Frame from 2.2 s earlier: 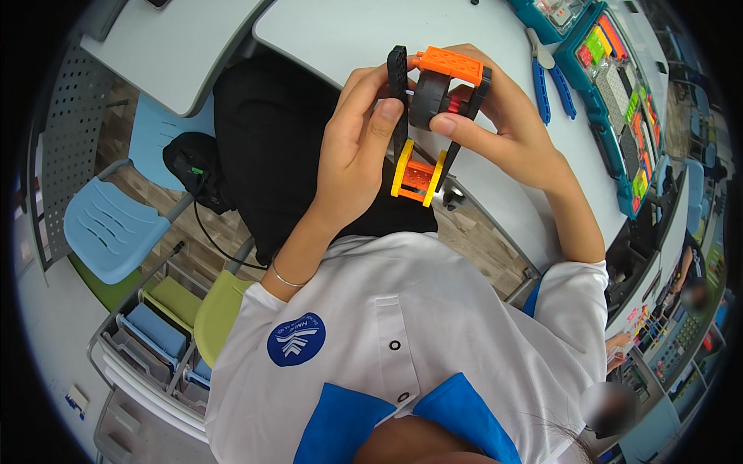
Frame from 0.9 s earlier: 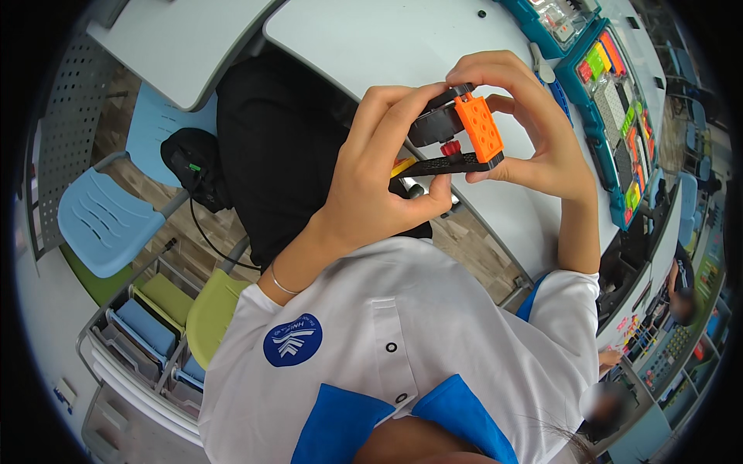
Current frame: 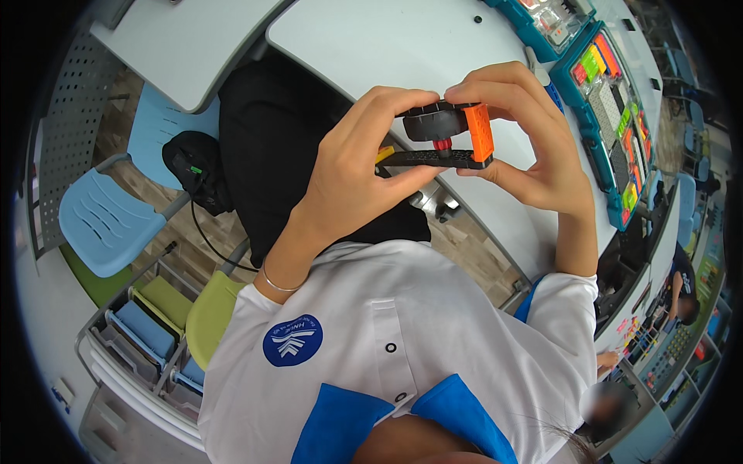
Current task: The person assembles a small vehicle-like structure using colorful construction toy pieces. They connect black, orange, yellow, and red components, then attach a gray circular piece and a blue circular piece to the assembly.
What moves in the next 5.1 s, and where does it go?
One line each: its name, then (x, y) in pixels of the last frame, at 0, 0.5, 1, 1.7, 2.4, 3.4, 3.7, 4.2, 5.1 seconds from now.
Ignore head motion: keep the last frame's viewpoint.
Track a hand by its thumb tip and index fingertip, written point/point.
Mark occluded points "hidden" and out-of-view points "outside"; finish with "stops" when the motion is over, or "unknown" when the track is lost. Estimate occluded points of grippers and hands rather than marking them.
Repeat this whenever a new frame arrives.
black, orange and yellow toy vehicle assembly: (427, 135) (418, 93) (428, 92) (406, 92) (418, 83) (399, 68) (390, 57) (382, 56) (386, 69)
small black bushing: (477, 19) (477, 19) (477, 19) (423, 121) (479, 34) stops
left hand: (434, 164)/(438, 93) (393, 126)/(390, 57) (365, 128)/(363, 68) (386, 112)/(371, 82) (367, 105)/(350, 65) (379, 131)/(368, 90) (371, 119)/(362, 81) (370, 112)/(334, 58) (369, 121)/(327, 54)
right hand: (467, 165)/(453, 96) (478, 114)/(471, 68) (486, 40)/(482, 18) (429, 127)/(432, 104) (484, 36)/(484, 29) (441, 95)/(435, 76) (427, 98)/(419, 77) (431, 76)/(420, 57) outside

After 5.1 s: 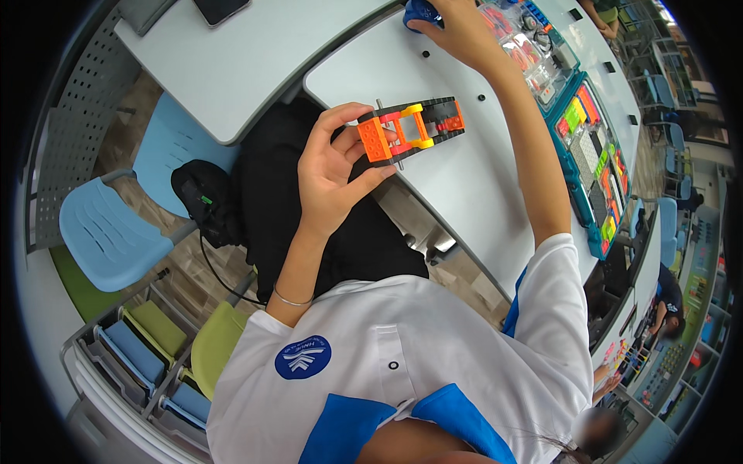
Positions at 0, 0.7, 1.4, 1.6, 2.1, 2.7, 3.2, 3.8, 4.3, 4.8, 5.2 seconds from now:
black, orange and yellow toy vehicle assembly: (411, 130) (430, 162) (429, 168) (425, 173) (425, 181) (422, 191) (425, 177) (435, 164) (410, 180) (406, 181) (401, 182)
blue plastic wheel: (420, 14) (494, 111) (473, 153) (471, 157) (473, 168) (472, 174) (478, 166) (478, 156) (468, 183) (469, 191) (468, 200)
left hand: (393, 174)/(364, 111) (407, 200)/(393, 138) (397, 173)/(398, 123) (407, 174)/(401, 130) (418, 178)/(396, 138) (417, 186)/(401, 148) (388, 175)/(379, 130) (410, 179)/(417, 149) (352, 189)/(386, 160) (341, 177)/(379, 161) (336, 171)/(371, 162)
right hand: (422, 24)/outside (478, 131)/(468, 102) (447, 160)/(449, 147) (447, 167)/(448, 151) (439, 176)/(437, 155) (439, 186)/(446, 168) (445, 174)/(445, 153) (447, 164)/(448, 144) (436, 189)/(443, 166) (432, 195)/(443, 174) (429, 201)/(443, 180)

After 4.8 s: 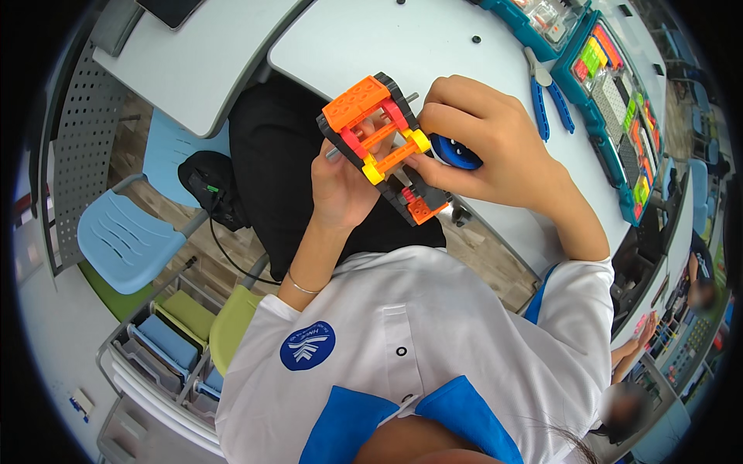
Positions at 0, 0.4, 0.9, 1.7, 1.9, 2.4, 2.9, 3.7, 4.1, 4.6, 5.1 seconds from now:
black, orange and yellow toy vehicle assembly: (385, 145) (378, 148) (401, 128) (418, 152) (418, 152) (416, 155) (411, 155) (411, 141) (416, 142) (409, 146) (413, 139)
blue plastic wheel: (455, 151) (452, 164) (536, 130) (440, 120) (440, 120) (436, 116) (410, 108) (414, 100) (421, 102) (424, 109) (429, 116)
small black bushing: (476, 39) (476, 39) (476, 39) (476, 39) (476, 39) (476, 39) (475, 46) (471, 60) (460, 76) (444, 97) (429, 120)
left hand: (312, 152)/(356, 127) (305, 147)/(343, 129) (372, 121)/(396, 90) (402, 141)/(420, 94) (406, 135)/(421, 94) (398, 126)/(422, 97) (356, 104)/(409, 103) (370, 107)/(407, 91) (389, 114)/(411, 96) (405, 127)/(412, 100) (411, 139)/(410, 101)
right hand: (419, 158)/(428, 132) (415, 166)/(426, 140) (485, 205)/(508, 56) (420, 157)/(425, 76) (424, 153)/(427, 75) (420, 150)/(416, 73) (439, 111)/(444, 36) (471, 74)/(471, 53) (450, 126)/(442, 102) (438, 125)/(442, 112) (448, 131)/(442, 71)

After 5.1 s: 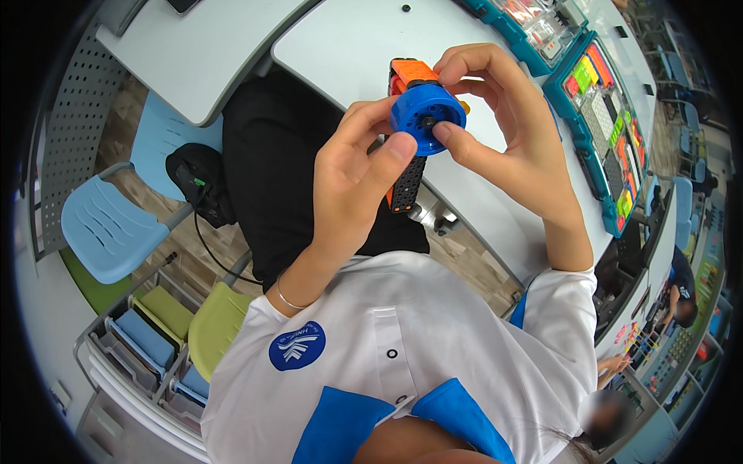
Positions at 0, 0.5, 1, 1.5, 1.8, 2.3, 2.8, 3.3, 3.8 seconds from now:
black, orange and yellow toy vehicle assembly: (411, 139) (413, 126) (413, 126) (400, 143) (391, 150) (388, 153) (390, 152) (380, 137) (379, 136)
blue plastic wheel: (427, 118) (421, 133) (413, 135) (346, 101) (334, 107) (333, 110) (336, 112) (327, 96) (330, 95)
small black bushing: (427, 122) (420, 141) (413, 147) hidden hidden hidden hidden hidden hidden
left hand: (409, 138)/(409, 104) (414, 148)/(405, 112) (406, 150)/(404, 116) (320, 100)/(378, 82) (320, 99)/(377, 86) (319, 108)/(375, 93) (317, 106)/(377, 94) (299, 88)/(350, 80) (307, 89)/(358, 75)
right hand: (445, 134)/(444, 76) (434, 148)/(433, 83) (424, 155)/(439, 80) (455, 124)/(444, 70) (448, 131)/(436, 76) (446, 131)/(433, 83) (449, 119)/(443, 85) (416, 132)/(412, 127) (413, 141)/(404, 140)

